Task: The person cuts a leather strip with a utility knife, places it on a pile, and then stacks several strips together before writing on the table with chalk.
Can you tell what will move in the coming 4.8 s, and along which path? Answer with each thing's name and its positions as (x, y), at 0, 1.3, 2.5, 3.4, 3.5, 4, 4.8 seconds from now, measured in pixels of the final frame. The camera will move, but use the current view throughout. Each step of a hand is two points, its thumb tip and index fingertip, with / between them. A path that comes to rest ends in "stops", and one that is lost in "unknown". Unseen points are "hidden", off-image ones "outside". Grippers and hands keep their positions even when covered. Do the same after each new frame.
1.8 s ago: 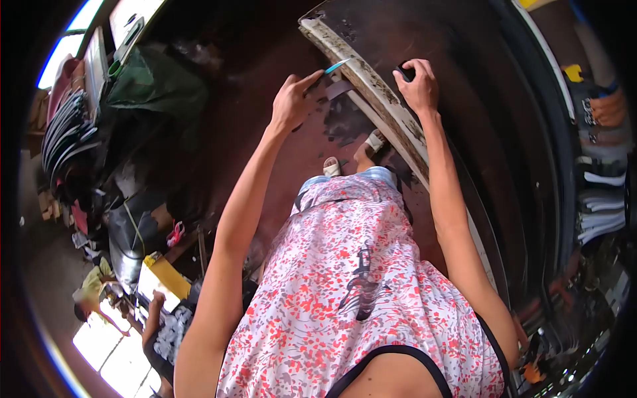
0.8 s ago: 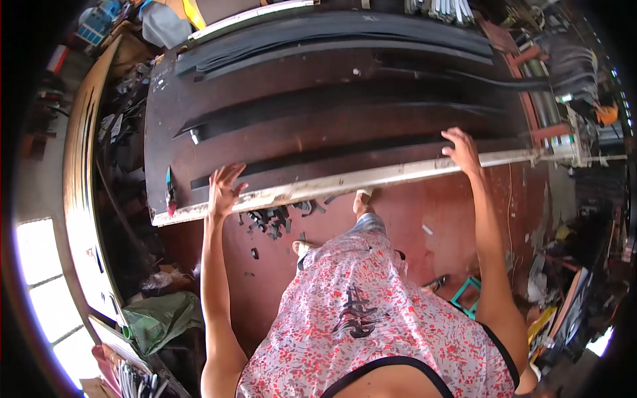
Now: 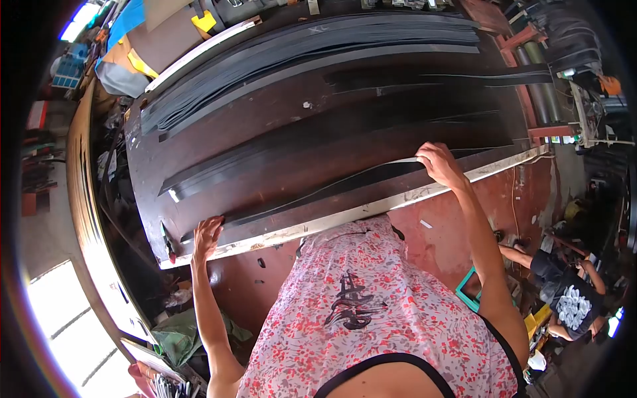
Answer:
single black leather strip: (330, 185) (305, 57) hidden hidden hidden hidden hidden
bundle of black leather strips: (343, 189) (343, 189) (358, 214) (328, 212) (320, 191) (295, 85) (270, 100)
left hand: (222, 229)/(221, 218) (165, 113)/(164, 110) (226, 241)/(222, 229) (214, 238)/(209, 229) (205, 224)/(200, 216) (201, 140)/(195, 132) (197, 144)/(190, 136)
right hand: (421, 160)/(420, 159) (467, 39)/(473, 39) (452, 188)/(449, 176) (473, 172)/(473, 161) (480, 149)/(480, 138) (461, 67)/(464, 59) (443, 77)/(440, 68)

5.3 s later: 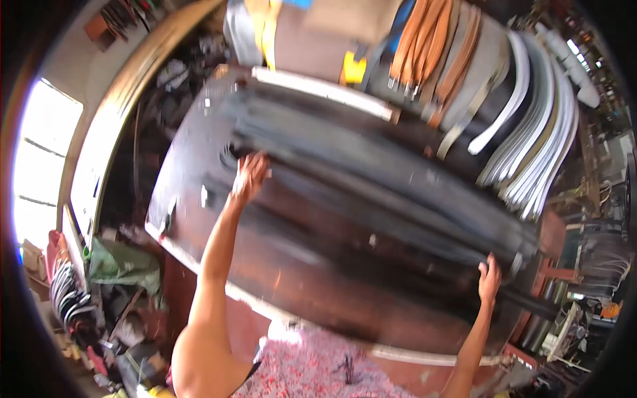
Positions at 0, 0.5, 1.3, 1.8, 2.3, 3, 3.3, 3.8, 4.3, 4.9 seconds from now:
bundle of black leather strips: (378, 209) (361, 205) (318, 187) (312, 180) (311, 175) (310, 173) (314, 172) (329, 161) (374, 183) (418, 209)
left hand: (270, 173)/(267, 159) (273, 173)/(270, 161) (277, 168)/(275, 157) (279, 164)/(278, 152) (282, 161)/(284, 148) (281, 156)/(286, 143) (283, 153)/(290, 137) (283, 151)/(288, 136) (282, 150)/(288, 137) (279, 150)/(283, 135)
right hand: (482, 264)/(491, 254) (462, 238)/(466, 230) (323, 169)/(326, 165) (322, 163)/(324, 159) (322, 159)/(325, 157) (324, 162)/(321, 158) (320, 164)/(319, 158) (337, 178)/(339, 153) (424, 219)/(430, 196) (491, 261)/(513, 251)

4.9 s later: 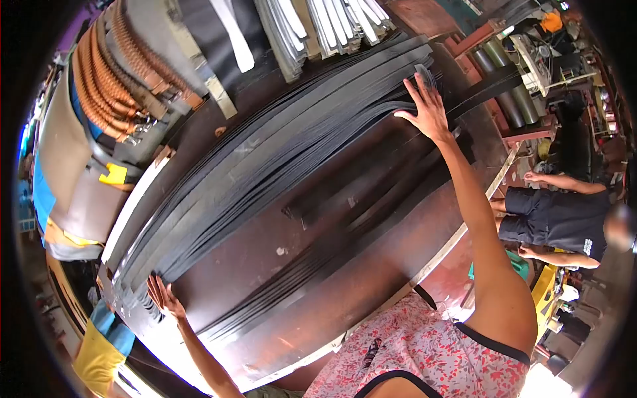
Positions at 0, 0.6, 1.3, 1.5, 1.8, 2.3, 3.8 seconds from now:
bundle of black leather strips: (274, 179) (282, 166) (297, 160) (297, 160) (264, 186) (202, 234) (184, 280)
left hand: (168, 284)/(155, 275) (169, 286)/(155, 276) (166, 286)/(152, 276) (166, 286)/(152, 276) (171, 288)/(154, 275) (168, 287)/(150, 280) (156, 302)/(141, 300)
right hand: (397, 113)/(406, 81) (411, 101)/(425, 81) (420, 80)/(445, 65) (418, 84)/(441, 71) (377, 116)/(387, 79) (320, 153)/(304, 124) unknown

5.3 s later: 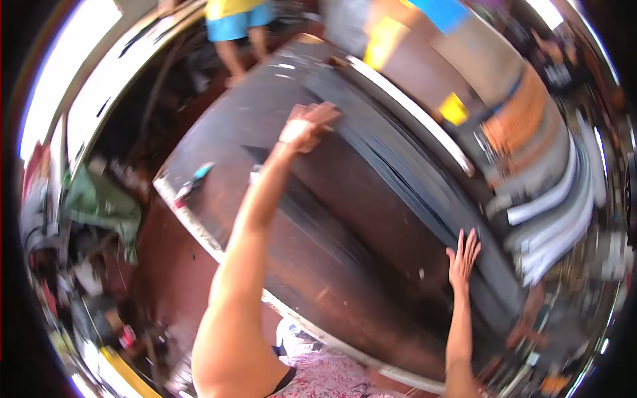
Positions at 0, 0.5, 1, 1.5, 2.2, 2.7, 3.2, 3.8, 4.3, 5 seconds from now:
bundle of black leather strips: (408, 189) (456, 256) (463, 266) (404, 240) (434, 219) (434, 224) (439, 217) (416, 200) (449, 230) (464, 262)
left hand: (317, 133)/(336, 114) (321, 120)/(333, 109) (309, 112)/(327, 103) (317, 119)/(333, 106) (313, 122)/(342, 108) (413, 211)/(430, 198) (419, 210)/(434, 194) (357, 155)/(372, 131) (405, 207)/(422, 186) (437, 228)/(451, 210)
right hand: (449, 249)/(464, 231) (487, 305)/(505, 293) (506, 320)/(518, 312) (477, 297)/(496, 284) (472, 272)/(481, 257) (473, 272)/(482, 257) (450, 251)/(464, 228) unknown

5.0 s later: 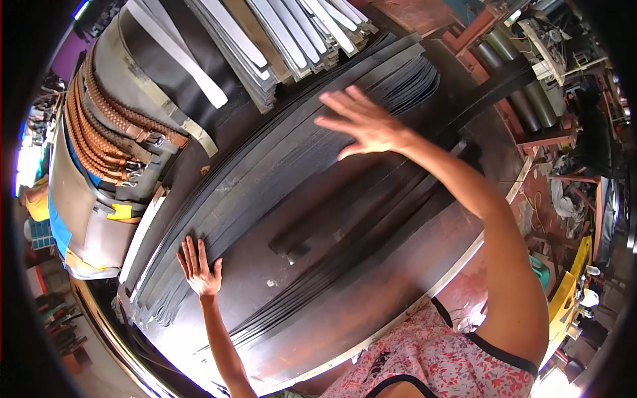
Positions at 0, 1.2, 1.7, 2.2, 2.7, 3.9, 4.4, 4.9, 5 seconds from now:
bundle of black leather strips: (284, 184) (248, 215) (231, 235) (227, 252) (191, 279) (171, 317) (167, 314) stops
left hand: (220, 257)/(198, 239) (219, 258)/(198, 241) (222, 259)/(199, 240) (215, 270)/(184, 252) (175, 318)/(155, 321) (169, 321)/(152, 318) (171, 327)/(160, 325) stops
right hand: (342, 160)/(317, 119) (400, 104)/(387, 67) (320, 186)/(290, 155) unknown

